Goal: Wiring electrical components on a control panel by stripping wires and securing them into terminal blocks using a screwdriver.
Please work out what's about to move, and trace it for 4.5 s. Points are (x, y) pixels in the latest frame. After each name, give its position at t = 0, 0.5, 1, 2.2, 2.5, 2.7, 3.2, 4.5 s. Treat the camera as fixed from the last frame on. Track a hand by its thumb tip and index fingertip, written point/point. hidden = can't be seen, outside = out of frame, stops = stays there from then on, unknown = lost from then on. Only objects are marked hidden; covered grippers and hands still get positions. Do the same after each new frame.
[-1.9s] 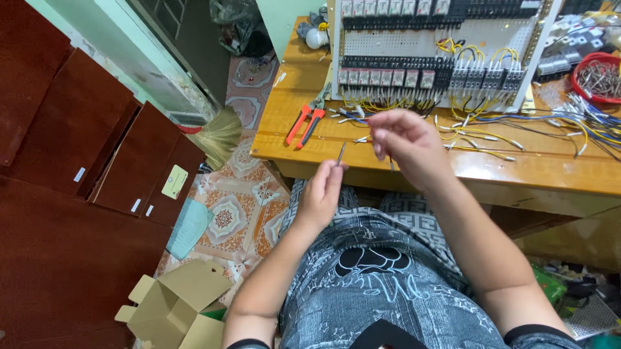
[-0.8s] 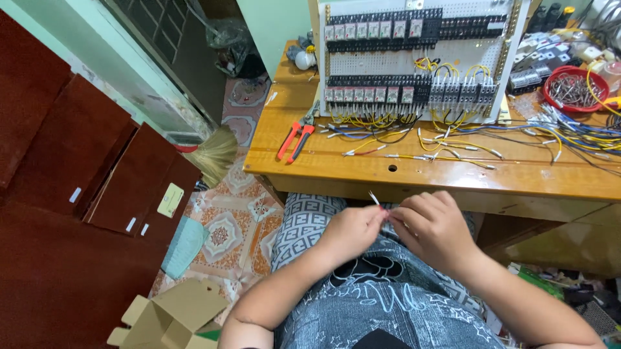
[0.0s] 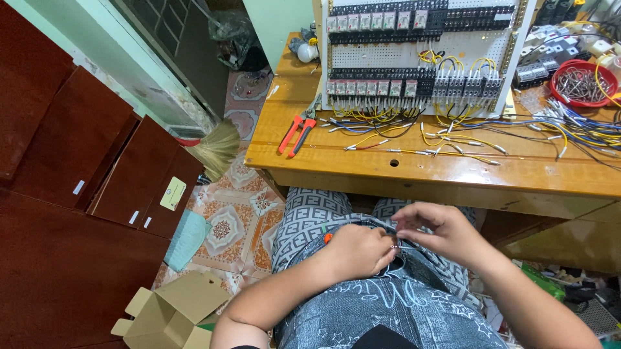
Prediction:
orange and blue screwdriver: (332, 238) hidden hidden (354, 230) (352, 232) (353, 234) (354, 240) (359, 247)
short red wire with white ends: (395, 240) (384, 223) (395, 238) (377, 222) (380, 223) (380, 226) (376, 238) (375, 236)
left hand: (397, 252)/(384, 249) (380, 225)/(387, 246) (393, 246)/(387, 242) (378, 225)/(375, 221) (378, 223)/(378, 220) (380, 229)/(381, 226) (374, 243)/(381, 234) (371, 230)/(380, 215)
right hand: (400, 233)/(394, 223) (400, 227)/(418, 222) (409, 229)/(404, 196) (384, 242)/(384, 231) (384, 240)/(383, 231) (381, 241)/(380, 233) (386, 253)/(381, 248) (385, 242)/(387, 253)

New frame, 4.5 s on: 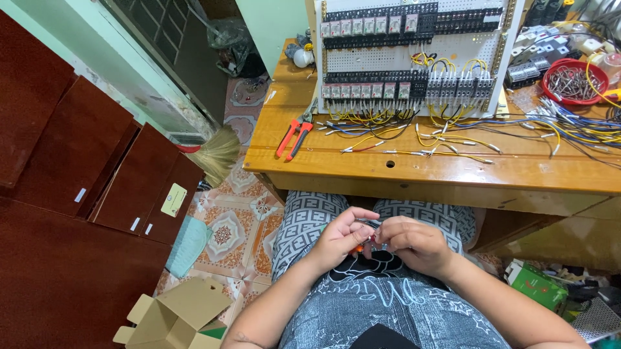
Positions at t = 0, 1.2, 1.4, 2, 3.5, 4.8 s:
orange and blue screwdriver: (358, 247) (324, 241) (324, 242) (347, 223) (353, 227) (382, 228)
short red wire with white ends: (374, 236) (372, 225) (375, 227) (388, 208) (397, 184) (415, 54)
left hand: (370, 230)/(378, 215) (364, 228)/(371, 221) (365, 229)/(369, 226) (371, 218)/(373, 206) (385, 217)/(382, 222) (382, 240)/(384, 218)
right hand: (383, 241)/(386, 252) (374, 233)/(371, 218) (376, 231)/(375, 207) (392, 214)/(395, 201) (397, 210)/(397, 183) (407, 63)/(405, 59)

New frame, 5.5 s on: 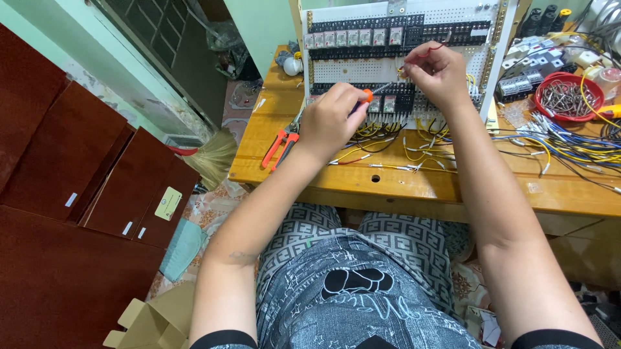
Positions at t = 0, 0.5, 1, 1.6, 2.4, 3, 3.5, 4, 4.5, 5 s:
orange and blue screwdriver: (367, 96) (376, 98) hidden hidden (396, 87) hidden hidden hidden hidden (350, 59)
short red wire with white ends: (431, 48) (423, 49) stops
left hand: (365, 104)/(364, 100) (373, 104)/(372, 102) (385, 101)/(408, 81) (397, 97)/(406, 82) (386, 94)/(403, 85) (397, 93)/(410, 71) (413, 95)/(402, 86) (416, 109)/(413, 82) (409, 102)/(403, 84) (362, 62)/(367, 41)
right hand: (406, 65)/(406, 63) (404, 63)/(402, 62) (404, 64)/(402, 61) (399, 63)/(400, 60) (398, 63)/(399, 60) (401, 62)/(399, 58) (395, 64)/(399, 59) (398, 64)/(400, 59) (397, 62)/(401, 60) (398, 66)/(408, 48)

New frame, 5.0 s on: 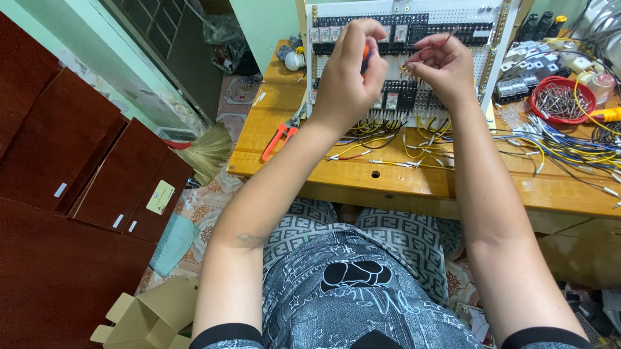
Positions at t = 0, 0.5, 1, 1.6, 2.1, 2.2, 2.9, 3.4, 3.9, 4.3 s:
orange and blue screwdriver: (366, 53) (385, 68) (387, 60) (387, 63) (389, 65) (388, 63) (390, 63) (393, 62) stops
short red wire with white ends: (430, 48) (406, 51) (412, 43) (413, 57) (412, 64) (412, 59) stops
left hand: (377, 56)/(384, 36) (399, 70)/(397, 70) (397, 68)/(390, 68) (397, 65)/(393, 66) (395, 71)/(392, 73) (394, 70)/(390, 73) (396, 68)/(395, 74) (396, 71)/(394, 78) stops
right hand: (407, 64)/(418, 46) (399, 67)/(398, 18) (401, 62)/(419, 23) (403, 69)/(416, 33) (402, 71)/(409, 43) (405, 72)/(411, 43) (406, 68)/(416, 41) stops

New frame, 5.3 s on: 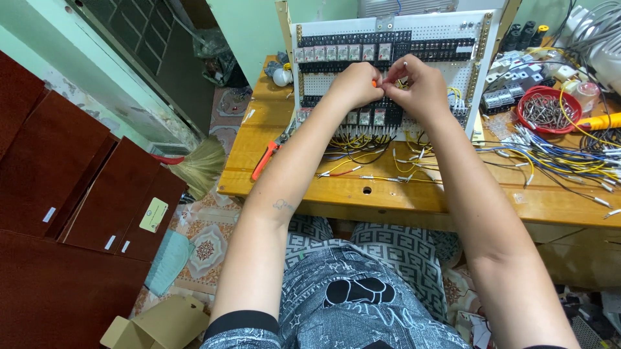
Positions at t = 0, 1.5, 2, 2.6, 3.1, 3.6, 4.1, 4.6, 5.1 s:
orange and blue screwdriver: (375, 83) (367, 99) (367, 98) (373, 105) (382, 104) (390, 103) hidden hidden hidden
left hand: (378, 91)/(376, 95) (375, 107)/(372, 91) (375, 103)/(371, 88) (382, 113)/(382, 98) (393, 132)/(413, 103) (403, 125)/(405, 94) (407, 119)/(394, 91) (391, 103)/(396, 87) (391, 109)/(402, 95)
right hand: (384, 86)/(390, 79) (390, 88)/(389, 83) (387, 88)/(388, 83) (389, 87)/(390, 83) (390, 87)/(391, 83) (391, 86)/(390, 82) stops

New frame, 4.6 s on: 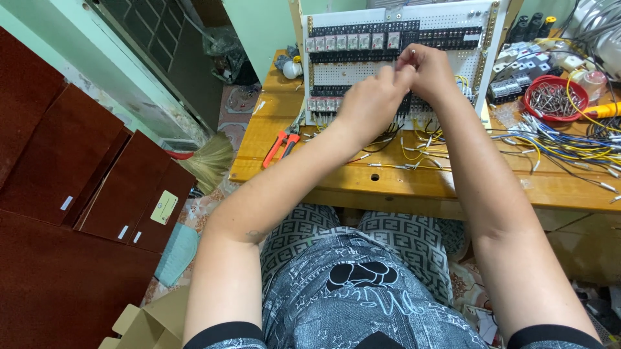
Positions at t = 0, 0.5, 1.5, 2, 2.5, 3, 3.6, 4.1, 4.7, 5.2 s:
orange and blue screwdriver: hidden hidden (372, 76) (362, 72) (349, 72) (357, 67) (365, 66) (370, 66) hidden hidden
short red wire with white ends: (406, 59) (405, 59) (408, 68) (402, 63) (385, 65) (393, 65) (393, 73) (396, 73) hidden hidden
left hand: (400, 92)/(405, 76) (400, 97)/(411, 84) (368, 82)/(367, 76) (360, 87)/(359, 78) (346, 83)/(346, 75) (354, 79)/(353, 70) (357, 78)/(367, 64) (363, 80)/(375, 61) (389, 75)/(409, 66) (401, 61)/(412, 51)
right hand: (406, 75)/(400, 70) (404, 76)/(399, 70) (407, 58)/(407, 54) (402, 57)/(402, 60) (386, 67)/(384, 67) (393, 66)/(393, 71) (393, 73)/(390, 76) (394, 71)/(396, 73) (414, 72)/(411, 70) (410, 64)/(421, 70)

